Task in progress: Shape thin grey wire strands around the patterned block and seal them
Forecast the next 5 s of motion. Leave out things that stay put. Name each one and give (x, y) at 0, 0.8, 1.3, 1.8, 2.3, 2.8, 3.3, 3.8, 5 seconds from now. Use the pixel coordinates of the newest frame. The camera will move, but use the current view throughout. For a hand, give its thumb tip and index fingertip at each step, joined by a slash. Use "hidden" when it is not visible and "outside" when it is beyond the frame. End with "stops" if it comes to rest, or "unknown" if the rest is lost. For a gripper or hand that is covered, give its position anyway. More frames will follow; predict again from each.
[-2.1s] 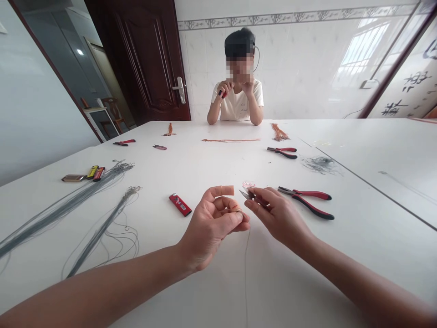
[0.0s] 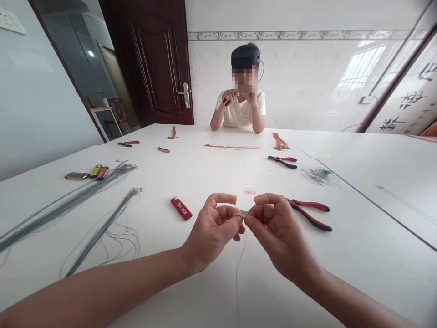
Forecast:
red lighter: (181, 208) (181, 208) (208, 199) (239, 188) (249, 214) stops
thin grey wire strand: (239, 261) (237, 264) (243, 302) (230, 265) (226, 264) (227, 273) (229, 271) (228, 272) (230, 275)
left hand: (242, 217)/(235, 202) (241, 219)/(235, 205) (258, 248)/(245, 219) (226, 201)/(220, 181) (225, 194)/(222, 179) (230, 200)/(226, 186) (232, 202)/(227, 188) (233, 205)/(227, 191) (229, 203)/(224, 190)

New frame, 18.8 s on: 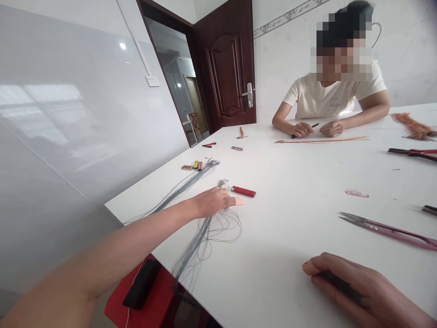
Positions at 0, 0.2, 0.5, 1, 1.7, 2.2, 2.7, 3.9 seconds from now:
thin grey wire strand: hidden hidden (214, 203) (294, 177) (377, 195) (380, 211) (380, 208) (392, 218)
left hand: (225, 204)/(240, 205) (224, 206)/(237, 201) (220, 195)/(226, 184) (289, 180)/(288, 151) (367, 208)/(366, 174) (380, 211)/(373, 183) (373, 213)/(386, 188) (383, 211)/(376, 185)

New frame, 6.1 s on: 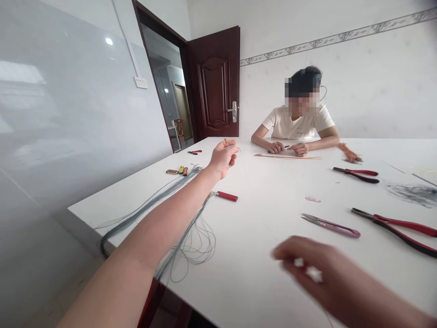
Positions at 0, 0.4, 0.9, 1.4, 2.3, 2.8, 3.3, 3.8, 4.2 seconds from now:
red lighter: (227, 196) (227, 196) (276, 202) (389, 215) (397, 224) (391, 224) (380, 221) (396, 229) (381, 224)
thin grey wire strand: (263, 202) (258, 198) (262, 180) (343, 204) (360, 226) (365, 230) (356, 226) (330, 224) (347, 223)
left hand: (240, 150)/(236, 143) (249, 146)/(246, 139) (267, 146)/(263, 138) (344, 199)/(340, 186) (358, 214)/(352, 204) (369, 216)/(356, 204) (359, 202)/(346, 191) (346, 202)/(333, 193) (347, 198)/(341, 193)

